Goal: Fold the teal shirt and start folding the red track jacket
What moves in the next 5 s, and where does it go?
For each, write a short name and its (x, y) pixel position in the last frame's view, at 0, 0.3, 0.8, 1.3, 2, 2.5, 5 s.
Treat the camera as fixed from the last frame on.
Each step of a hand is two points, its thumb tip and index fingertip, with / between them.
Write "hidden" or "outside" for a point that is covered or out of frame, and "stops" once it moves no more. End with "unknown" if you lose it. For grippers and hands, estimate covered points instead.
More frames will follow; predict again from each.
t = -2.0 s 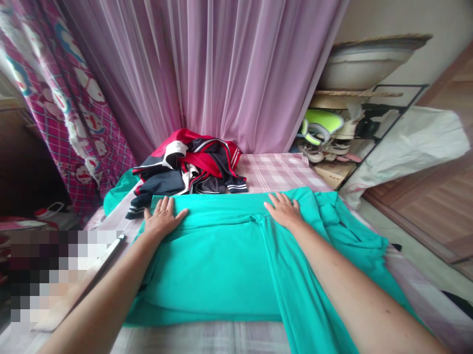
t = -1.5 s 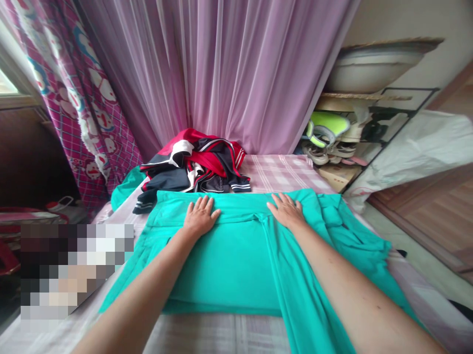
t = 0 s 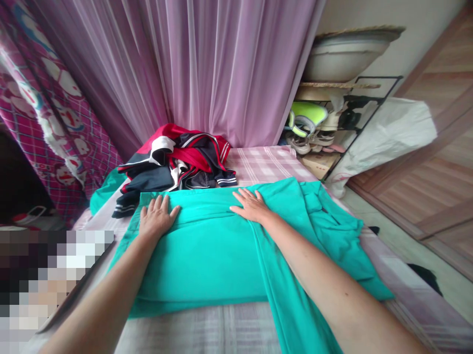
teal long-sleeved shirt: (238, 242) (238, 242) (238, 242) (238, 242) (238, 259) (238, 255) (233, 240)
left hand: (178, 206)/(166, 196) (178, 206)/(166, 196) (178, 205)/(167, 195) (194, 231)/(197, 216) (276, 325)/(285, 324) (183, 210)/(179, 196) (157, 202)/(153, 202)
right hand: (229, 207)/(231, 193) (233, 202)/(234, 191) (266, 203)/(265, 194) (303, 219)/(301, 212) (305, 229)/(304, 236) (307, 229)/(305, 236) unknown

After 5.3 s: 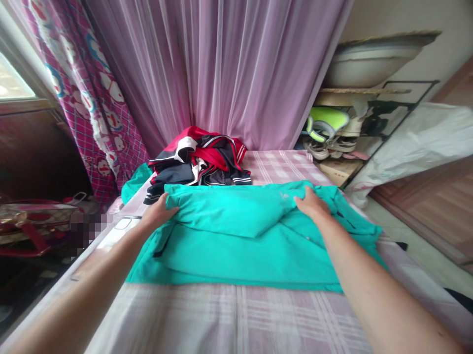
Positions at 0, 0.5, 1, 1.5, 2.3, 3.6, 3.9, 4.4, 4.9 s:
left hand: (178, 207)/(169, 193) (213, 208)/(206, 195) (213, 209)/(206, 195) (213, 209)/(204, 196) (211, 209)/(203, 196) (210, 210)/(203, 197) (210, 210)/(203, 197) (220, 205)/(214, 197) (229, 201)/(225, 191)
right hand: (296, 196)/(308, 186) (235, 202)/(236, 193) (271, 188)/(275, 182) (289, 188)/(293, 185) (252, 200)/(248, 195) (296, 190)/(293, 187) (295, 192)/(291, 191) (261, 199)/(259, 193) (262, 199)/(259, 193)

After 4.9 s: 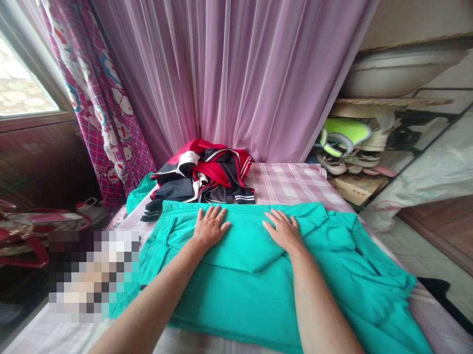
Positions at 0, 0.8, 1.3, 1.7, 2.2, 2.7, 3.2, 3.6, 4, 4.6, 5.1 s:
left hand: (229, 222)/(226, 210) (205, 216)/(195, 205) (214, 221)/(216, 212) (222, 233)/(220, 219) (223, 233)/(220, 219) (223, 233)/(223, 220) (243, 251)/(245, 235) (215, 229)/(211, 215) unknown
right hand: (265, 222)/(264, 214) (253, 218)/(252, 207) (243, 229)/(244, 217) (263, 223)/(263, 215) (238, 239)/(235, 229) (266, 233)/(265, 224) (265, 232)/(265, 223) (265, 232)/(265, 223) (250, 238)/(250, 227) (282, 228)/(284, 219) (273, 231)/(273, 222)

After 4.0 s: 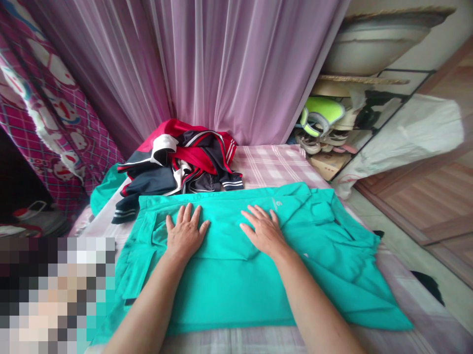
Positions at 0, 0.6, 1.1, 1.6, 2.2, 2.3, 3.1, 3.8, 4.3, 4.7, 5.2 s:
right hand: (242, 224)/(240, 213) (272, 210)/(272, 201) (263, 215)/(262, 206) (255, 191)/(253, 191) (247, 197)/(244, 193) (247, 197)/(244, 193) (239, 204)/(236, 197) (255, 193)/(253, 187) (268, 196)/(266, 192) (252, 200)/(249, 194) (275, 191)/(273, 187)

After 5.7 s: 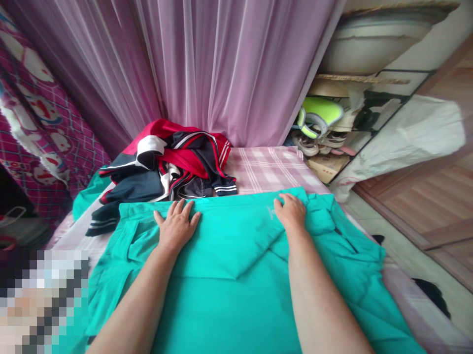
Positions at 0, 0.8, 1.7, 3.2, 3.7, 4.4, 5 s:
left hand: (198, 213)/(193, 202) (209, 217)/(208, 205) (197, 202)/(205, 207) (216, 226)/(215, 209) (203, 216)/(197, 201) (170, 224)/(173, 213) (124, 234)/(132, 229)
right hand: (277, 198)/(276, 195) (267, 196)/(263, 196) (253, 201)/(245, 202) (222, 219)/(220, 206) (248, 204)/(249, 196) (234, 214)/(232, 205) (235, 213)/(233, 205)

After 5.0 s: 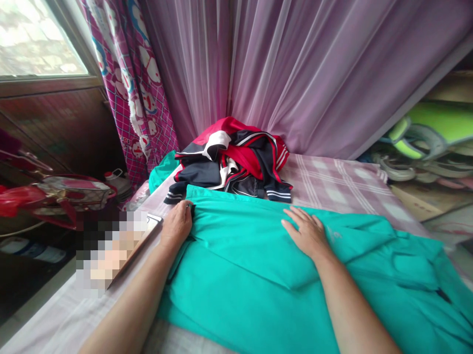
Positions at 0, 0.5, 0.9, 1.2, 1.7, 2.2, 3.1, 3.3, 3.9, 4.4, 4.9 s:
teal long-sleeved shirt: (288, 280) (288, 281) (289, 281) (288, 281) (286, 282) (287, 282) (288, 281) (286, 285) (278, 308) (283, 297) (283, 294)
left hand: (189, 208)/(193, 205) (186, 208)/(192, 205) (184, 208)/(191, 204) (183, 207)/(190, 204) (180, 205)/(187, 203) (176, 204)/(183, 202) (198, 212)/(201, 209) (194, 208)/(199, 207) (177, 226)/(184, 223) (173, 231)/(178, 230) (181, 263)/(177, 265)
right hand: (285, 221)/(283, 211) (286, 220)/(283, 212) (286, 220)/(284, 213) (287, 220)/(284, 213) (287, 221)/(285, 213) (286, 220)/(284, 213) (287, 220)/(283, 212) (288, 220)/(284, 212) (177, 278)/(173, 270) (187, 246)/(186, 251) (187, 244)/(190, 244)

